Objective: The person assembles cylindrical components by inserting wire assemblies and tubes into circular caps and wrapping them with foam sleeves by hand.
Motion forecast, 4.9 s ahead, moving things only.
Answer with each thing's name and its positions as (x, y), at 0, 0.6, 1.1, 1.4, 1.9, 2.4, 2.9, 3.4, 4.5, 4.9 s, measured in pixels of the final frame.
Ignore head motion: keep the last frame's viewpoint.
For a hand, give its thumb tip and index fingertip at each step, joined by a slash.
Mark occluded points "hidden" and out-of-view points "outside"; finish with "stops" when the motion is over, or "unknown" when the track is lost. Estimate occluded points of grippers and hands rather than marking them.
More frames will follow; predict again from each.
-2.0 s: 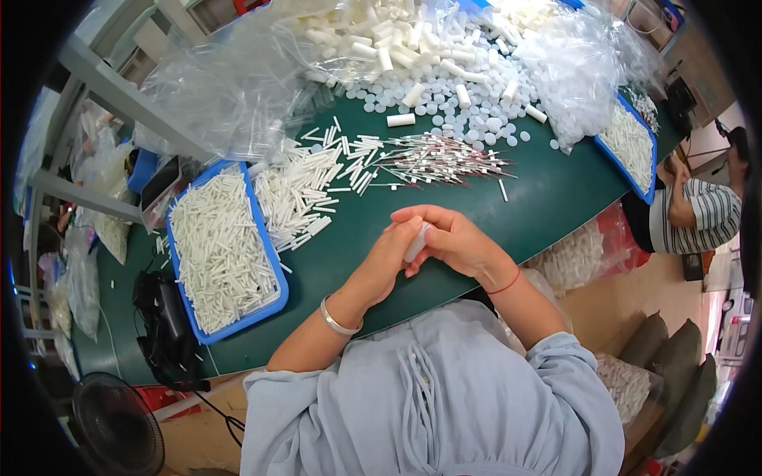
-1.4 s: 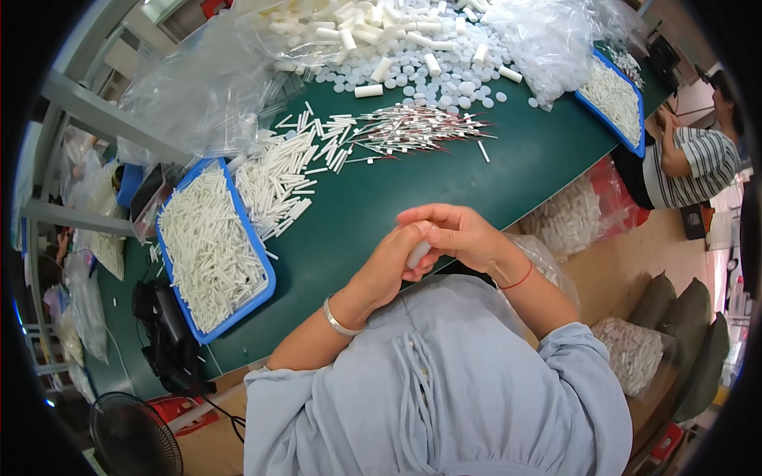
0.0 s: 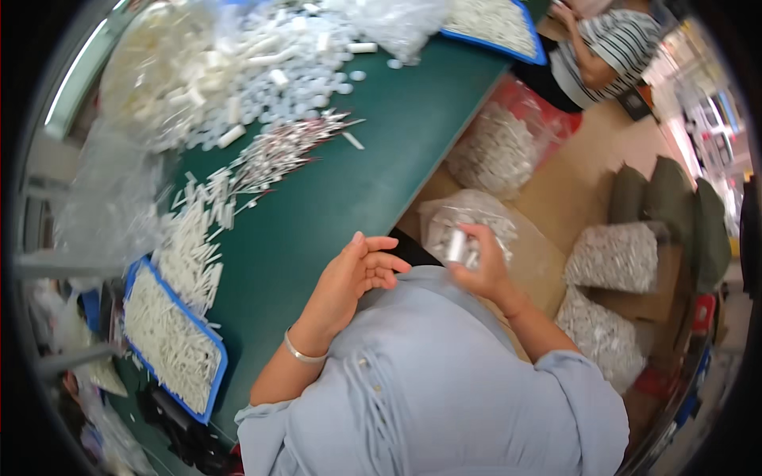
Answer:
thin red wire assembly: hidden hidden hidden hidden (244, 168) (250, 183) (262, 172) (275, 129) (261, 174) (261, 177)
thin white tube: hidden hidden hidden hidden (236, 184) (241, 200) (257, 174) (279, 118) (275, 154) (273, 162)
left hand: (357, 231)/(395, 246) (270, 219)/(262, 210) (229, 170)/(228, 163) (224, 169)/(222, 167) (234, 189)/(237, 177) (248, 194)/(250, 188) (259, 176)/(255, 171) (216, 144)/(212, 136) (248, 196)/(252, 178) (250, 192)/(255, 184)
right hand: (454, 265)/(462, 227) (351, 169)/(341, 151) (275, 156)/(272, 151) (274, 148)/(272, 145) (260, 162)/(252, 161) (268, 173)/(253, 170) (272, 172)/(261, 164) (277, 132)/(275, 125) (265, 176)/(259, 168) (261, 183)/(257, 177)

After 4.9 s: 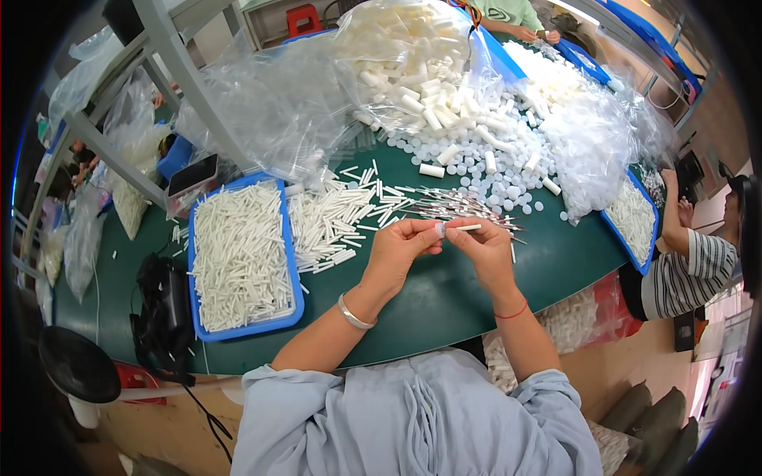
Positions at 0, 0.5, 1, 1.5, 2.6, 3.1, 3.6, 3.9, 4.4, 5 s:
white foam sleeve: (431, 170) (431, 170) (434, 164) (440, 225) (452, 216) (557, 175) (459, 229) (437, 277) hidden hidden
thin red wire assembly: (452, 228) (469, 199) (464, 208) (458, 217) hidden hidden hidden hidden hidden hidden
thin white tube: (469, 227) (483, 202) (505, 191) hidden hidden hidden hidden hidden hidden hidden
round translucent cap: (441, 230) (460, 197) (491, 196) hidden hidden hidden (479, 234) hidden hidden hidden
clear cylindrical casing: hidden hidden hidden hidden hidden hidden (441, 225) (436, 276) hidden hidden
left hand: (437, 231)/(439, 227) (461, 200)/(459, 193) (431, 173)/(430, 165) (434, 219)/(443, 220) (411, 187)/(405, 182) (359, 158)/(355, 145) (439, 235)/(443, 221) (442, 280)/(438, 272) (425, 271)/(433, 286) (421, 274)/(428, 296)
right hand: (451, 233)/(448, 226) (470, 201)/(466, 196) (499, 191)/(492, 190) (456, 225)/(456, 216) (453, 225)/(456, 213) (555, 180)/(552, 171) (464, 240)/(464, 221) (458, 288)/(453, 274) (422, 295)/(418, 267) (424, 282)/(401, 267)

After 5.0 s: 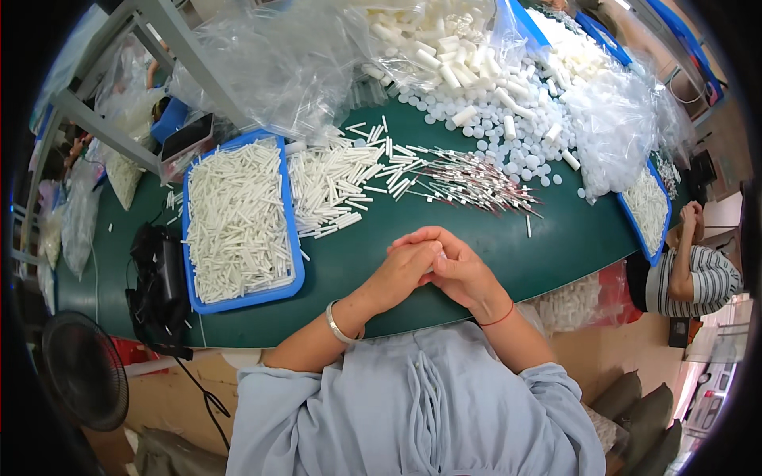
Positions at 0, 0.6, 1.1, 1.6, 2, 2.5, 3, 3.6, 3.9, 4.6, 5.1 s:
white foam sleeve: hidden (433, 265) (427, 266) (526, 338) hidden hidden hidden hidden hidden hidden hidden
clear cylindrical casing: hidden (433, 263) (428, 261) (526, 337) hidden hidden hidden hidden hidden hidden hidden
thin red wire assembly: hidden hidden hidden hidden hidden hidden (416, 193) (417, 220) (417, 232) stops
thin white tube: hidden hidden hidden hidden hidden hidden (393, 195) hidden hidden hidden (404, 227)
left hand: (433, 244)/(439, 269) (433, 243)/(439, 268) (424, 225)/(441, 255) (368, 220)/(364, 202) (360, 213)/(357, 210) (368, 196)/(367, 194) (390, 199)/(392, 194) (394, 223)/(395, 223) (407, 227)/(407, 231) (398, 229)/(397, 230) (399, 227)/(397, 228)
right hand: (436, 255)/(411, 235) (446, 247)/(416, 225) (425, 288)/(438, 231) (518, 347)/(531, 325) (548, 310)/(552, 294) (414, 179)/(414, 176) (425, 197)/(427, 190) (421, 234)/(428, 226) (419, 241)/(418, 227) (412, 233)/(410, 216) (422, 227)/(431, 191)

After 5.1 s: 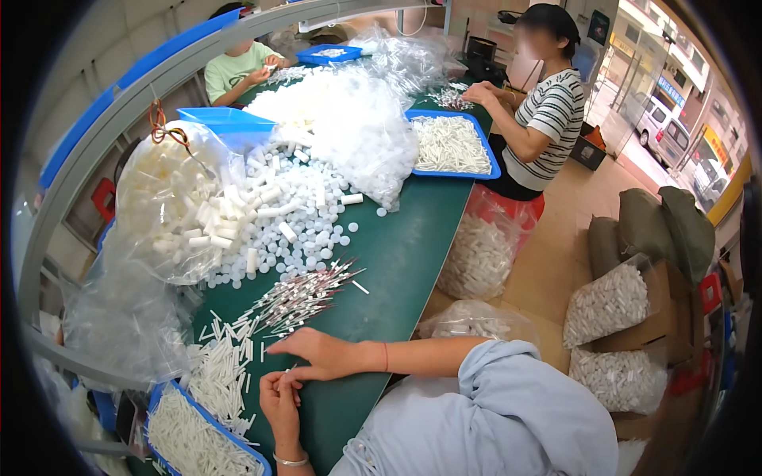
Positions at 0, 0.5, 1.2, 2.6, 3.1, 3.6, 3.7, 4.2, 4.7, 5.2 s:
thin red wire assembly: (292, 368) (281, 366) (283, 373) (282, 284) (284, 288) (257, 312) (264, 312) (269, 307) (279, 317) (275, 312)
thin white tube: (287, 371) (275, 372) hidden (291, 275) (305, 271) (273, 290) (279, 293) (291, 288) (295, 305) (287, 301)
round translucent cap: hidden hidden hidden hidden (265, 311) (244, 321) (243, 322) (250, 325) (272, 322) (268, 318)
left hand: (283, 375)/(285, 376) (274, 374)/(276, 375) (280, 378)/(281, 374) (237, 281)/(229, 270) (252, 320)/(255, 302) (233, 332)/(237, 308) (232, 332)/(235, 309) (242, 334)/(241, 311) (263, 332)/(262, 311) (270, 326)/(261, 315)

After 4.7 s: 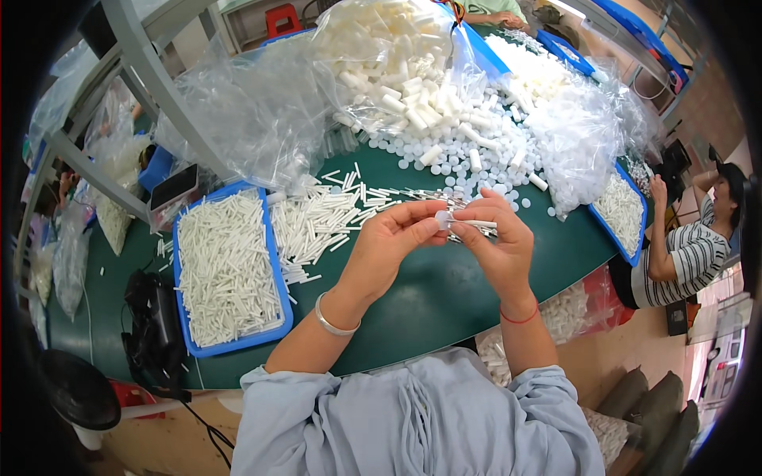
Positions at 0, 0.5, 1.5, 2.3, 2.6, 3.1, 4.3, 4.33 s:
white foam sleeve: (431, 155) (431, 155) (431, 155) (418, 160) (424, 185) (397, 235) (397, 264) (397, 265)
thin white tube: (481, 224) (464, 214) (474, 187) hidden hidden hidden hidden hidden
round translucent cap: (443, 220) (434, 213) (463, 188) hidden hidden (411, 223) (422, 262) (423, 264)
left hand: (431, 221)/(438, 203) (432, 221)/(430, 205) (394, 154)/(389, 147) (407, 166)/(405, 153) (415, 195)/(412, 181) (389, 223)/(398, 228) (398, 278)/(398, 265) (399, 278)/(399, 263)
right hand: (457, 226)/(461, 215) (443, 215)/(440, 209) (469, 187)/(461, 190) (449, 180)/(443, 183) (436, 190)/(439, 179) (415, 230)/(415, 220) (413, 269)/(405, 251) (413, 270)/(404, 252)

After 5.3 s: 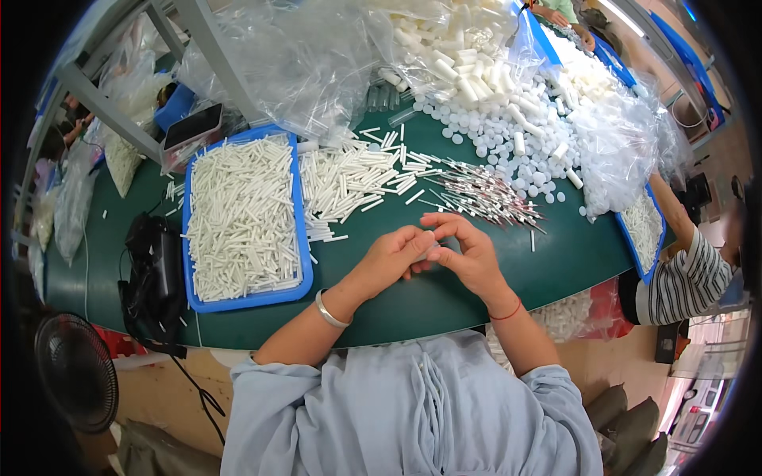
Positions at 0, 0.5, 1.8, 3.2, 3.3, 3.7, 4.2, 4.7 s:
clear cylindrical casing: (430, 248) hidden (430, 270) hidden hidden hidden hidden hidden
thin red wire assembly: hidden hidden hidden hidden hidden (466, 171) (451, 203) (453, 226)
thin white tube: hidden hidden hidden hidden hidden hidden (433, 205) (447, 228)
left hand: (429, 234)/(435, 246) (428, 243)/(424, 269) (427, 230)/(444, 263) (390, 200)/(396, 192) (393, 195)/(397, 187) (405, 193)/(403, 189) (430, 210)/(430, 201) (437, 230)/(439, 219)
right hand: (429, 252)/(424, 233) (419, 261)/(401, 238) (423, 299)/(445, 243) (481, 164)/(478, 160) (474, 168)/(472, 168) (475, 179)/(475, 175) (463, 214)/(461, 205) (460, 234)/(458, 221)

